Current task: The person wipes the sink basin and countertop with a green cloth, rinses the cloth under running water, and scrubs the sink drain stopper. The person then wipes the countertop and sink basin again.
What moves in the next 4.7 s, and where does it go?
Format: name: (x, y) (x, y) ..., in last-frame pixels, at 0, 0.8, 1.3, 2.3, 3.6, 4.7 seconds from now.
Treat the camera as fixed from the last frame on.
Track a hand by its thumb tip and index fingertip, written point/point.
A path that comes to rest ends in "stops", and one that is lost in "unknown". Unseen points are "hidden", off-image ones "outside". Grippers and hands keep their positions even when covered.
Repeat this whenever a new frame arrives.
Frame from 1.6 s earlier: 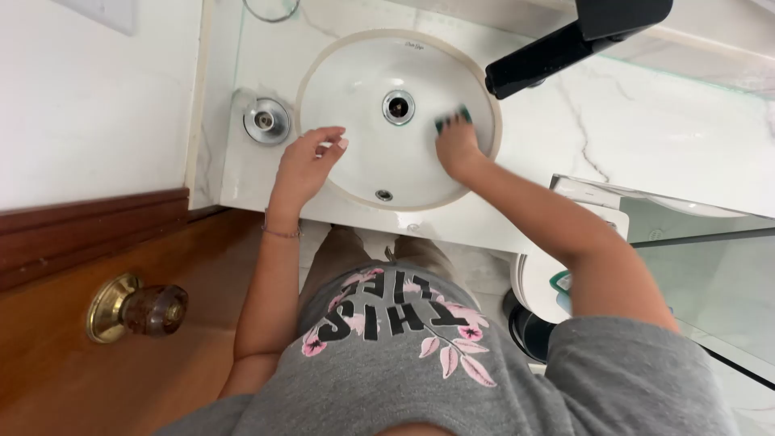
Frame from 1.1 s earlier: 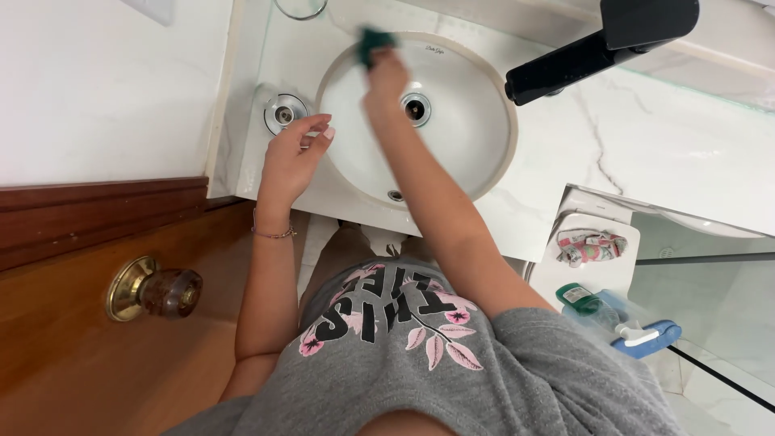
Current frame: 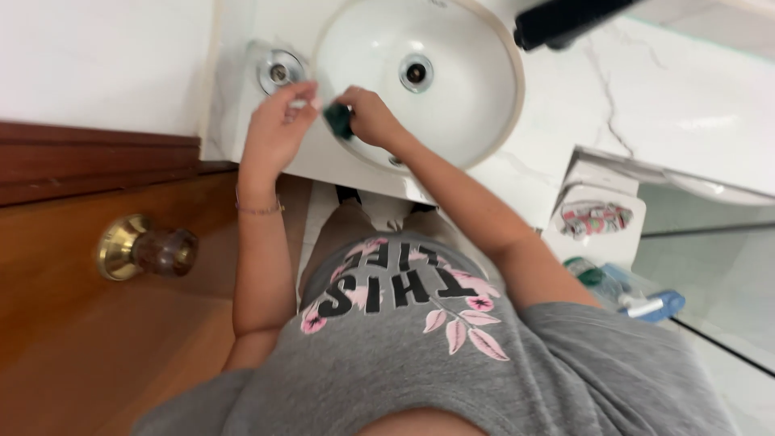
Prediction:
green scouring cloth: (338, 120) (390, 158) (383, 132) (423, 73) (412, 87) (474, 72)
left hand: (317, 108)/(315, 90) (360, 114)/(360, 98) (350, 118)/(350, 102) (354, 122)/(354, 110) (424, 83)/(420, 55) (471, 32)/(475, 40)
right hand: (356, 117)/(333, 109) (411, 158)/(379, 152) (382, 130)/(387, 132) (429, 83)/(419, 68) outside (491, 53)/(477, 46)

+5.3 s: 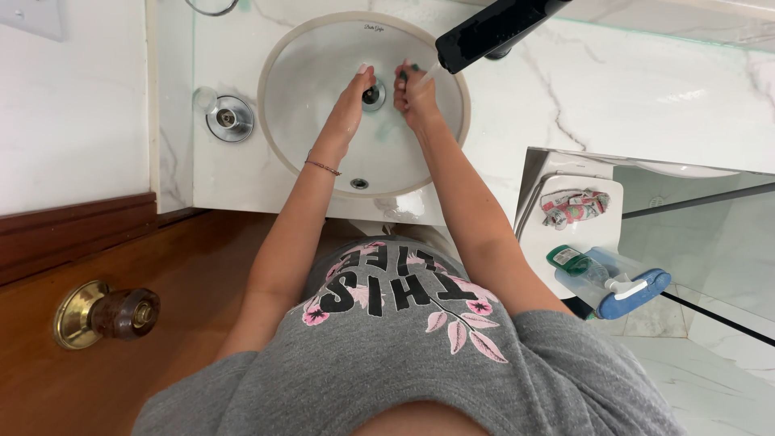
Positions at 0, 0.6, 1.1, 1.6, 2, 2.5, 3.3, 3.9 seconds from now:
green scouring cloth: (411, 75) (405, 93) (410, 94) (423, 87) (411, 90) (365, 136) (356, 122) (422, 97)
left hand: (363, 71)/(374, 71) (406, 87)/(410, 73) (415, 84)/(420, 83) (423, 87)/(428, 88) (408, 78)/(418, 94) (361, 119)/(364, 138) (351, 111)/(351, 114) (421, 85)/(419, 77)
right hand: (409, 57)/(400, 72) (414, 80)/(399, 71) (439, 78)/(430, 79) (452, 76)/(438, 71) (441, 71)/(420, 69) (425, 28)/(390, 30) (364, 87)/(351, 95) (436, 80)/(432, 86)

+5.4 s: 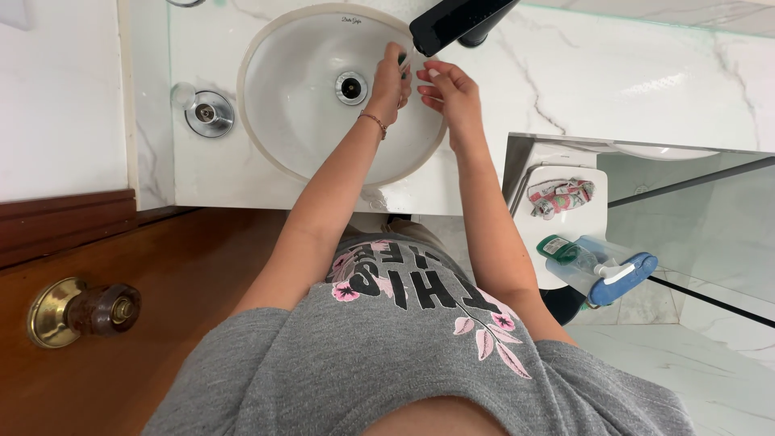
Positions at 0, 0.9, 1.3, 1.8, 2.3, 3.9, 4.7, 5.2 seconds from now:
green scouring cloth: (401, 65) (386, 95) (387, 73) (380, 98) (403, 80) (404, 86) (383, 87) (377, 159)
left hand: (397, 49)/(402, 71) (377, 113)/(346, 58) (365, 111)/(346, 81) (385, 61)/(380, 62) (403, 74)/(414, 76) (404, 47)/(405, 75) (380, 76)/(385, 79) (283, 63)/(286, 51)
right hand: (436, 72)/(425, 64) (379, 74)/(368, 81) (380, 51)/(370, 77) (389, 64)/(373, 69) (422, 92)/(424, 77) (496, 1)/(500, 31) (384, 93)/(388, 88) (388, 162)/(400, 165)

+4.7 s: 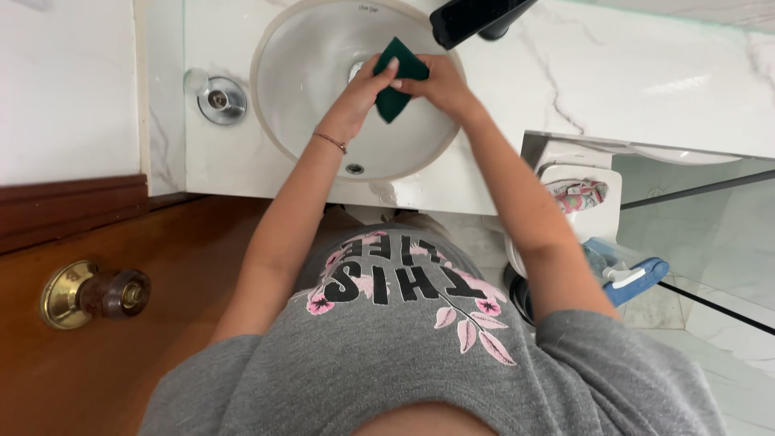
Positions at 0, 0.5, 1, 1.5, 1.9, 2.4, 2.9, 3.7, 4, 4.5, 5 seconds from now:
green scouring cloth: (396, 78) (388, 152) (298, 44) (410, 119) (344, 59) (346, 117) (358, 100) (318, 111) (405, 66) (340, 20) (410, 52)
left hand: (392, 66)/(397, 70) (293, 52)/(297, 40) (208, 33)/(234, 18) (223, 22)/(261, 18) (208, 26)/(247, 27) (257, 36)/(283, 46) (259, 36)/(285, 47) (285, 38)/(304, 49) (292, 48)/(304, 52) (324, 110)/(336, 111) (337, 109)/(344, 97)
right hand: (396, 84)/(400, 79) (399, 156)/(411, 159) (306, 71)/(302, 39) (409, 137)/(412, 141) (348, 75)/(332, 59) (364, 120)/(348, 116) (372, 108)/(351, 100) (344, 127)/(321, 116) (417, 98)/(412, 77) (383, 42)/(359, 20) (421, 65)/(414, 59)

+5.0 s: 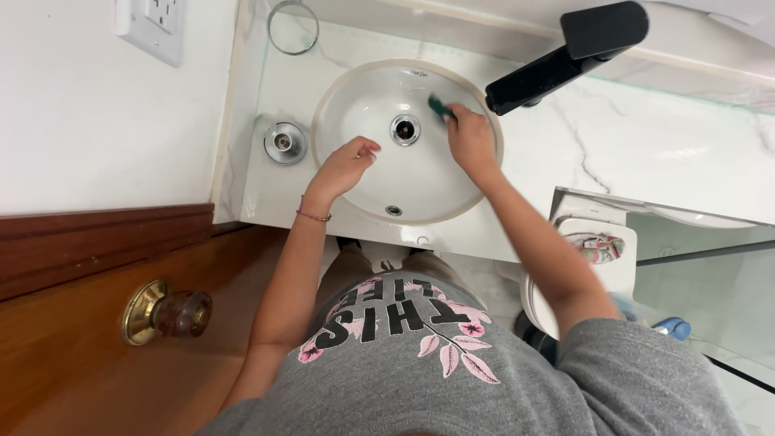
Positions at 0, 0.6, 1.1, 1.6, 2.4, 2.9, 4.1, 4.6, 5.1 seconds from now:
green scouring cloth: (441, 108) (432, 121) (452, 120) (463, 127) (443, 115) (427, 140) (392, 139) (392, 122) (385, 132)
left hand: (372, 156)/(379, 144) (445, 118)/(446, 91) (455, 118)/(460, 129) (459, 108)/(466, 123) (411, 147)/(403, 123) (434, 115)/(435, 107) (395, 124)/(397, 106) (388, 119)/(377, 110) (365, 137)/(364, 119)
right hand: (450, 120)/(444, 114) (548, 56)/(579, 56) (520, 145)/(524, 154) (479, 119)/(453, 118) (447, 96)/(441, 111) (445, 117)/(424, 117) (421, 135)/(438, 116) (393, 110)/(390, 113) (414, 113)/(392, 123)

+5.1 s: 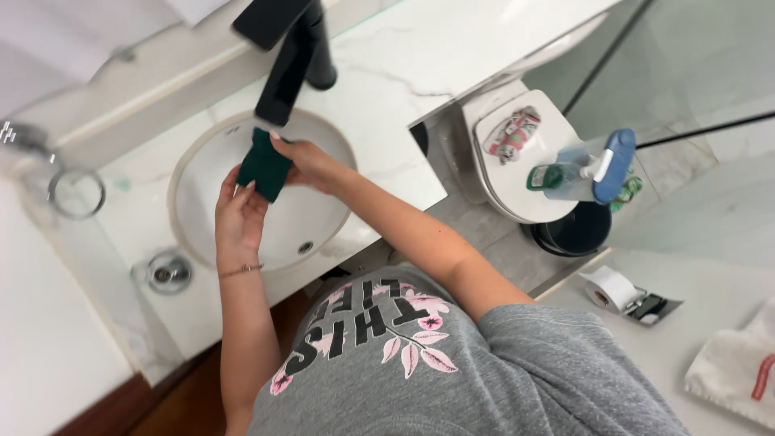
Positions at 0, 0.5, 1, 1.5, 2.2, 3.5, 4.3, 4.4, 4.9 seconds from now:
green scouring cloth: (264, 165) (476, 88) outside outside outside (289, 114) (280, 110) (278, 107) (262, 107)
left hand: (251, 181)/(240, 167) (283, 177)/(283, 161) (266, 163)/(266, 157) (268, 160)/(268, 154) (263, 179)/(266, 171) (226, 68)/(214, 63) (276, 101)/(278, 96) (267, 97)/(272, 95) (230, 88)/(257, 97)
right hand: (269, 133)/(266, 152) (501, 67)/(491, 68) outside outside outside (291, 107)/(282, 107) (279, 122)/(277, 99) (279, 121)/(273, 90) (262, 116)/(261, 99)

